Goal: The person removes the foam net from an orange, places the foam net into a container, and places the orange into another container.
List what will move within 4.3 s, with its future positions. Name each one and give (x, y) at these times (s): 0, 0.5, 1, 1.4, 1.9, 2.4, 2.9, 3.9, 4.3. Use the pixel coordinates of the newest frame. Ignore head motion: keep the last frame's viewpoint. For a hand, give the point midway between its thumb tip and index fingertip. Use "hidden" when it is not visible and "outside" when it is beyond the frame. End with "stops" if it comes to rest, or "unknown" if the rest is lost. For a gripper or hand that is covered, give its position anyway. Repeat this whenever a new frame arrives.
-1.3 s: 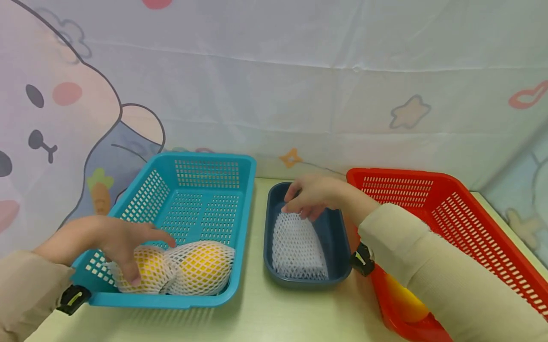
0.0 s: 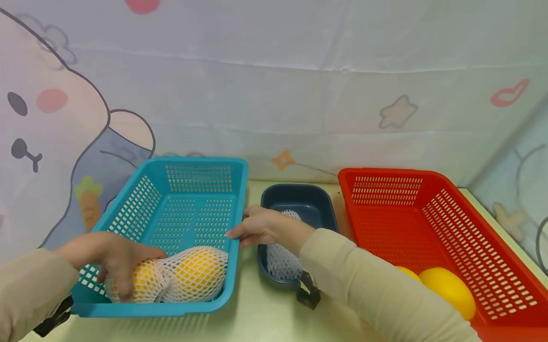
orange: (139, 280) (138, 280) (138, 279) (132, 270) (140, 248) (160, 226) (182, 211) (231, 204) (250, 205)
white foam net: (142, 281) (141, 281) (141, 280) (136, 273) (144, 248) (162, 229) (184, 213) (233, 206) (253, 207)
left hand: (151, 275) (149, 278) (148, 278) (145, 271) (151, 247) (166, 226) (186, 212) (233, 202) (249, 203)
right hand: (229, 227) (229, 227) (228, 227) (227, 227) (228, 228) (228, 227) (227, 228) (228, 225) (249, 220)

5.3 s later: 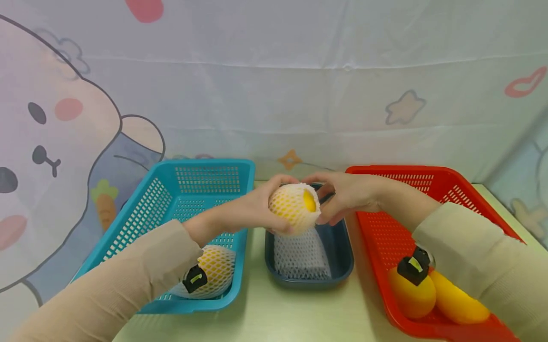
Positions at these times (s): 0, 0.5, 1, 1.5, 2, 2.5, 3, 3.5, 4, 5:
orange: hidden (307, 211) (316, 207) (319, 207) (324, 208) (322, 209) (319, 208) stops
white foam net: hidden (307, 206) (315, 202) (318, 202) (323, 204) (321, 203) (319, 202) (316, 203) (318, 203) (317, 196)

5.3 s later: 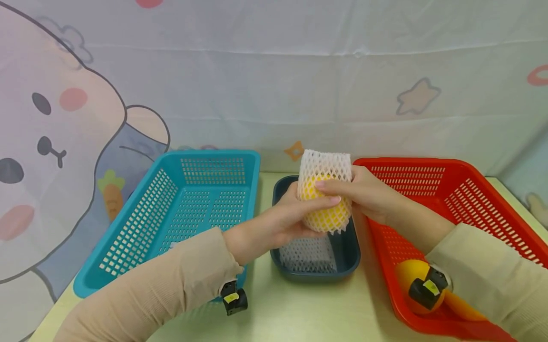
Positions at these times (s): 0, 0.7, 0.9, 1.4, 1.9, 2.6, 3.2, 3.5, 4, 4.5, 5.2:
orange: (325, 203) (327, 202) (327, 203) (327, 202) (327, 205) (329, 210) (330, 210) (328, 211) (331, 212) stops
white foam net: (325, 191) (327, 185) (327, 184) (326, 179) (326, 181) (326, 179) (322, 172) (321, 173) (323, 171) (324, 163) (318, 161)
right hand: (313, 181) (316, 170) (316, 170) (316, 173) (313, 178) (317, 173) (316, 179) (315, 179) (317, 173) (318, 171) (315, 175)

